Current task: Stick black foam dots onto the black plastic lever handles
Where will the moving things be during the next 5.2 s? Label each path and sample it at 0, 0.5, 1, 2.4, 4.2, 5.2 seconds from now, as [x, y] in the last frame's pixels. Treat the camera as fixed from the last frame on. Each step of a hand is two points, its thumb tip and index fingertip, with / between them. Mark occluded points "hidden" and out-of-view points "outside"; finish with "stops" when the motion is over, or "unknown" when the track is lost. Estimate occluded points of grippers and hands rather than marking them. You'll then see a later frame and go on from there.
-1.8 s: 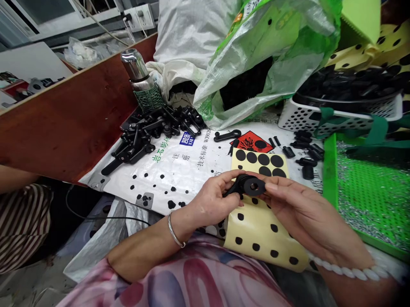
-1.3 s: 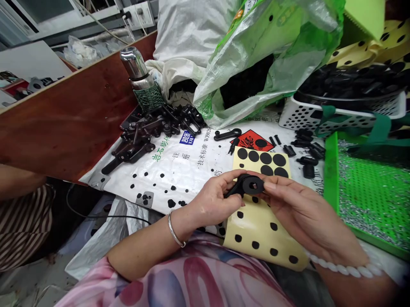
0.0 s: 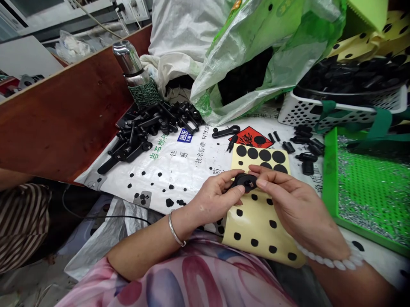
black plastic lever handle: [238, 182] [238, 181] [239, 187] hidden [191, 152] [191, 152]
black plastic lever handle: hidden hidden hidden hidden [178, 153] [218, 169]
black foam dot: hidden hidden hidden [266, 170] hidden [227, 166]
left hand: [246, 188]/[245, 172] [242, 187]/[243, 171] [252, 178]/[252, 177] [257, 191]/[255, 164] [177, 146]/[177, 141] [225, 183]/[227, 154]
right hand: [255, 178]/[258, 184] [253, 176]/[257, 180] [250, 175]/[249, 177] [269, 165]/[266, 166] unknown

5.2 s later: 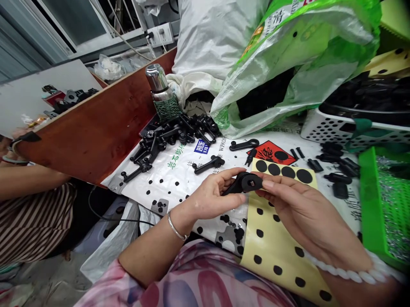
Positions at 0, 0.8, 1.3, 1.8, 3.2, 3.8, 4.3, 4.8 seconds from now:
black plastic lever handle: [238, 183] [237, 184] [239, 182] [238, 185] [210, 178] stops
black plastic lever handle: [136, 172] [136, 172] [136, 172] [136, 172] [136, 172] [136, 172] [142, 166] [199, 179]
black foam dot: hidden hidden hidden hidden [308, 196] hidden hidden [246, 200]
left hand: [249, 200]/[250, 170] [250, 192]/[250, 172] [249, 190]/[248, 172] [248, 192]/[249, 176] [293, 218]/[293, 186] [298, 224]/[291, 192] [150, 167]/[150, 158] [204, 189]/[204, 168]
right hand: [261, 180]/[260, 179] [258, 181]/[259, 185] [258, 181]/[259, 186] [257, 182]/[263, 177] [309, 188]/[307, 188] unknown

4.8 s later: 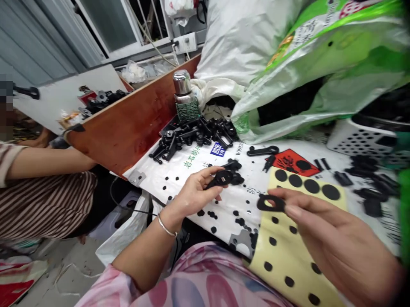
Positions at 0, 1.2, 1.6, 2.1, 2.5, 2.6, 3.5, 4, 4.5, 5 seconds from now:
black plastic lever handle: [217, 179] [254, 196] [255, 200] [257, 198] [258, 196] [259, 197] [260, 216] [219, 158] [219, 161] [223, 160]
black foam dot: [270, 203] [274, 199] [272, 200] [271, 199] [270, 197] [270, 198] [271, 214] hidden hidden hidden
left hand: [223, 189]/[223, 169] [259, 210]/[262, 183] [264, 216]/[264, 185] [269, 212]/[271, 190] [268, 205]/[266, 187] [270, 206]/[267, 187] [275, 209]/[272, 205] [226, 163]/[225, 152] [222, 163]/[221, 150] [226, 169]/[227, 168]
right hand: [285, 203]/[281, 208] [288, 200]/[287, 206] [284, 199]/[280, 199] [282, 198]/[282, 203] [281, 197]/[282, 204] [282, 197]/[284, 204] [279, 204]/[269, 205] [298, 203]/[288, 204] [275, 199]/[271, 199] [264, 188]/[263, 189]

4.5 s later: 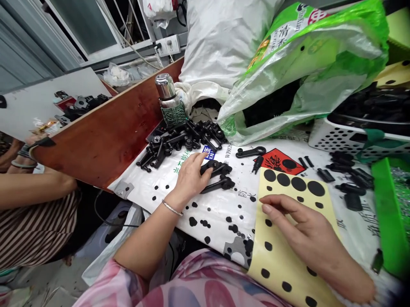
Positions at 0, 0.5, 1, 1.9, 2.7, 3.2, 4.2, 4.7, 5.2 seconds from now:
black plastic lever handle: [208, 166] [212, 164] [207, 168] [199, 175] stops
black plastic lever handle: hidden hidden hidden hidden [171, 137] [258, 188] [276, 220] [266, 206] [262, 211]
black foam dot: [270, 176] [270, 176] [270, 176] [276, 177] [275, 185] [275, 193] [300, 205] [316, 213] [287, 213]
left hand: [210, 168]/[209, 155] [216, 173]/[217, 172] [225, 174]/[226, 169] [275, 205]/[269, 168] [181, 144]/[181, 145] [246, 196]/[250, 183] [301, 239]/[283, 208] [277, 220]/[273, 195] [273, 229]/[269, 193]
right hand: [263, 204]/[260, 203] [253, 192]/[252, 192] [285, 174]/[280, 172] [279, 179]/[275, 185] unknown

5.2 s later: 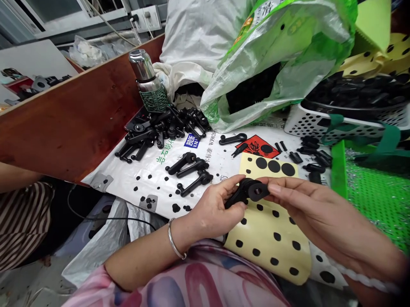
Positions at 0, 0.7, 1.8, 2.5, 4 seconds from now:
black plastic lever handle: [239, 193] [241, 194] [235, 197] [235, 196] [175, 166]
left hand: [247, 207]/[246, 176] [257, 203]/[250, 178] [250, 189]/[246, 179] [250, 183]/[247, 179] [178, 168]/[176, 154]
right hand: [266, 184]/[258, 184] [263, 184]/[258, 186] [261, 180]/[260, 185] [262, 182]/[261, 187] [262, 160]/[260, 160]

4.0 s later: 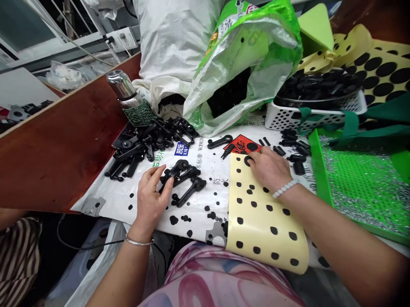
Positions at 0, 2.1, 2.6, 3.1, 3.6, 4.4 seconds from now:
black plastic lever handle: [167, 177] [166, 189] stops
black plastic lever handle: hidden [150, 178] [193, 182] [217, 190] stops
black foam dot: [249, 160] hidden [212, 182] [222, 184] [232, 186] [228, 185]
left hand: [169, 179]/[165, 166] [151, 176]/[156, 170] [202, 199]/[199, 165] [223, 207]/[219, 174] [228, 203]/[220, 172] [228, 204]/[220, 173]

